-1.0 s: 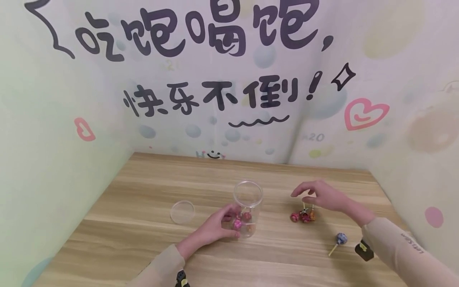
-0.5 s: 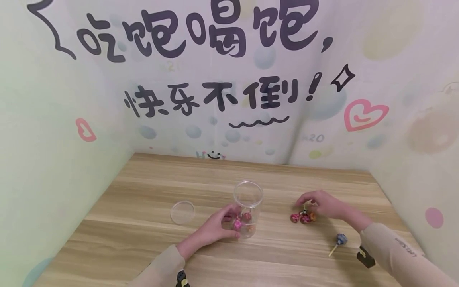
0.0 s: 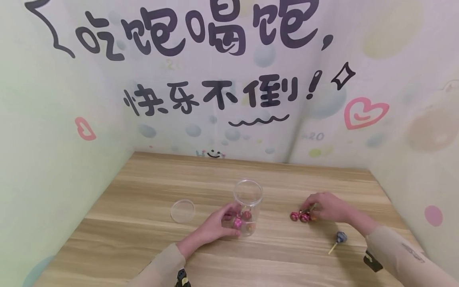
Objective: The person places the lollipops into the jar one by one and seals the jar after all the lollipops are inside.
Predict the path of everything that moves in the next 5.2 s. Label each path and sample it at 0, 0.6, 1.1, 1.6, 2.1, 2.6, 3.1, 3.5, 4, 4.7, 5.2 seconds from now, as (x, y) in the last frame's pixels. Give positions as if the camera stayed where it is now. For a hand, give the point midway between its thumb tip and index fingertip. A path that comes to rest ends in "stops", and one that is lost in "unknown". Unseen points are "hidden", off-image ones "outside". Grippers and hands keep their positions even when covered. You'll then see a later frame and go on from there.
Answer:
dark pink and black lollipop: (305, 217) (306, 219) (301, 218) (301, 217) (299, 215) (292, 187) (272, 173) (255, 177) (244, 192) (241, 204) (242, 205)
right hand: (305, 212) (308, 219) (303, 216) (305, 216) (306, 212) (297, 185) (278, 170) (264, 173) (252, 186) (245, 196) (245, 198)

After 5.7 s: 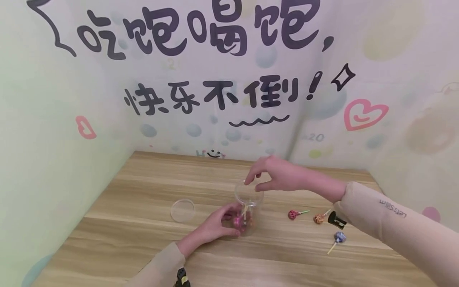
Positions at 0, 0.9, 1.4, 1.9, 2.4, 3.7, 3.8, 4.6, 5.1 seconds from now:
red lollipop with green stick: (293, 214) (293, 214) (293, 214) (293, 214) (292, 213) (271, 170) (268, 170) (246, 184) (240, 196)
right hand: (249, 188) (287, 186) (295, 198) (295, 209) (295, 213) (278, 172) (275, 170) (253, 183) (246, 194)

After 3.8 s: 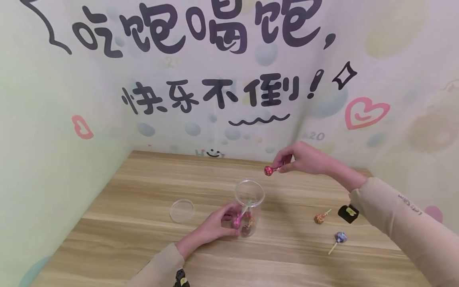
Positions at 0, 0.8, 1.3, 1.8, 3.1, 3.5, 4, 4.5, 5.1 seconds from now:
red lollipop with green stick: (269, 171) (246, 185) (240, 197) (240, 197) (238, 217) stops
right hand: (275, 170) (254, 184) (246, 194) (243, 195) (288, 181) (307, 189) (320, 200) (319, 213) (321, 216)

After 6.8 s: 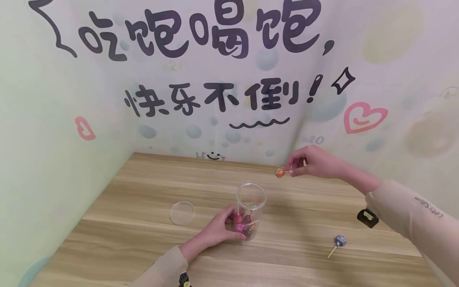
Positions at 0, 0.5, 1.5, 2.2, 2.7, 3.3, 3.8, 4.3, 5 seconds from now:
orange lollipop: (280, 172) (252, 178) (245, 197) (247, 204) (251, 225) stops
right hand: (287, 174) (261, 178) (252, 195) (250, 200) (248, 197) (251, 191) (280, 186) (314, 203) (341, 238)

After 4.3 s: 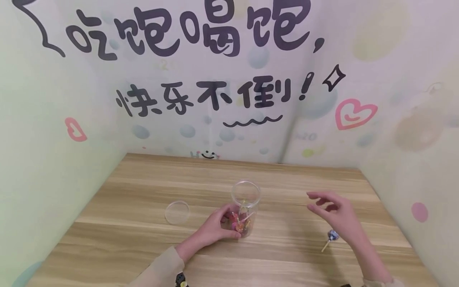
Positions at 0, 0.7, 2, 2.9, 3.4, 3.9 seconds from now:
blue lollipop with yellow stick: (333, 235) (333, 235) (326, 225) (309, 222) (298, 218) (296, 205)
right hand: (307, 199) (333, 233) (329, 231) (316, 228) (305, 222) (303, 208)

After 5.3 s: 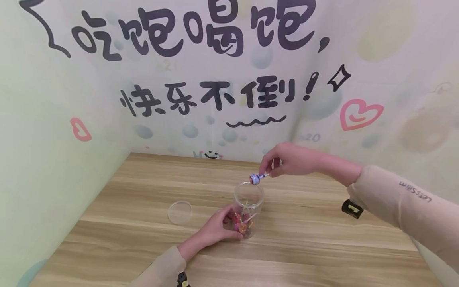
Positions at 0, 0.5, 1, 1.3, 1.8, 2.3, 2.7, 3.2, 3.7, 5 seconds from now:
blue lollipop with yellow stick: (255, 179) (244, 191) (241, 198) (241, 201) (242, 202) (241, 202) (241, 202) (245, 215) stops
left hand: (243, 222) (243, 222) (243, 222) (243, 223) (243, 223) (243, 223) (243, 223) (243, 221) (242, 221) (222, 209)
right hand: (266, 176) (254, 188) (250, 194) (249, 196) (249, 196) (249, 197) (248, 196) (248, 194) (248, 184) (259, 210)

